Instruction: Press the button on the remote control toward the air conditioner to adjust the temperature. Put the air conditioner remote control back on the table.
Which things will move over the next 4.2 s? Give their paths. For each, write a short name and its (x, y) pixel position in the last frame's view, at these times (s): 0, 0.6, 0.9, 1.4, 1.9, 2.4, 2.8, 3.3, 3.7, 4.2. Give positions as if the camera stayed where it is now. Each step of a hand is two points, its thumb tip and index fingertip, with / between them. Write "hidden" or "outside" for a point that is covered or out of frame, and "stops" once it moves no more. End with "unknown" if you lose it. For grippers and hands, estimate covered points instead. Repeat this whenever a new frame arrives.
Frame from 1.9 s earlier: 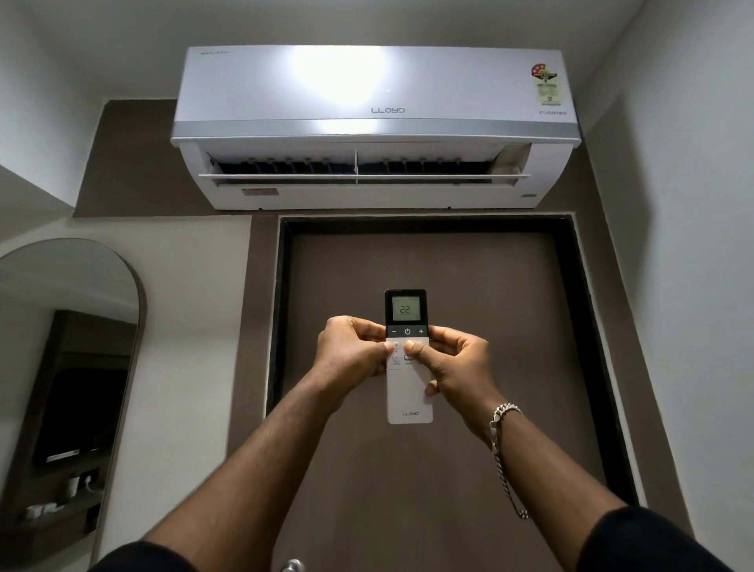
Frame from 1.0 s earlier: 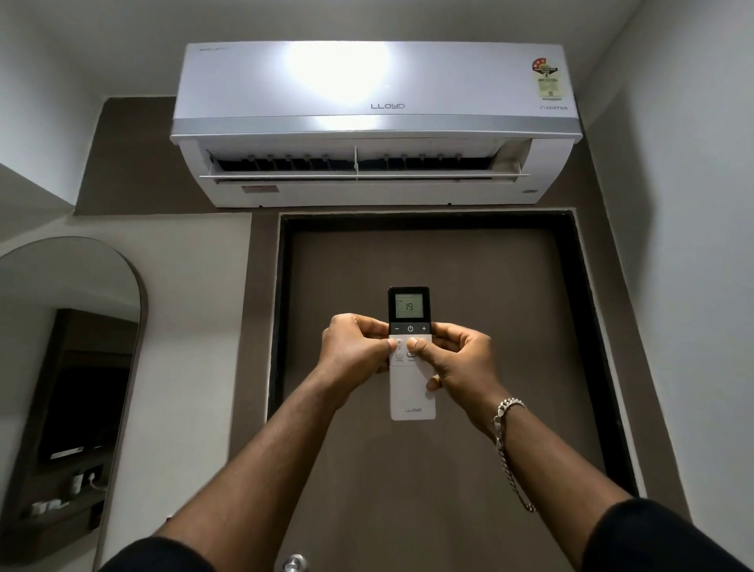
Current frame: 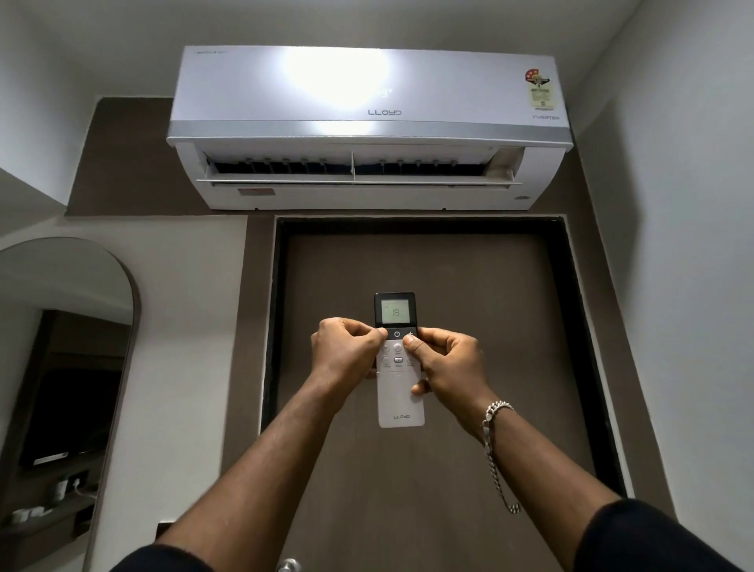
white air conditioner remote: (398, 360) (401, 365) (403, 363) (406, 362) (406, 362) (413, 370) (464, 438) outside hidden hidden
left hand: (384, 328)/(380, 343) (388, 333)/(383, 348) (389, 331)/(385, 348) (391, 331)/(388, 347) (389, 331)/(385, 346) (398, 343)/(395, 354) (453, 419)/(451, 425) outside unknown
right hand: (407, 340)/(410, 334) (408, 347)/(413, 340) (411, 344)/(416, 336) (414, 345)/(416, 336) (412, 344)/(415, 338) (414, 364)/(421, 348) (474, 434)/(476, 425) outside unknown

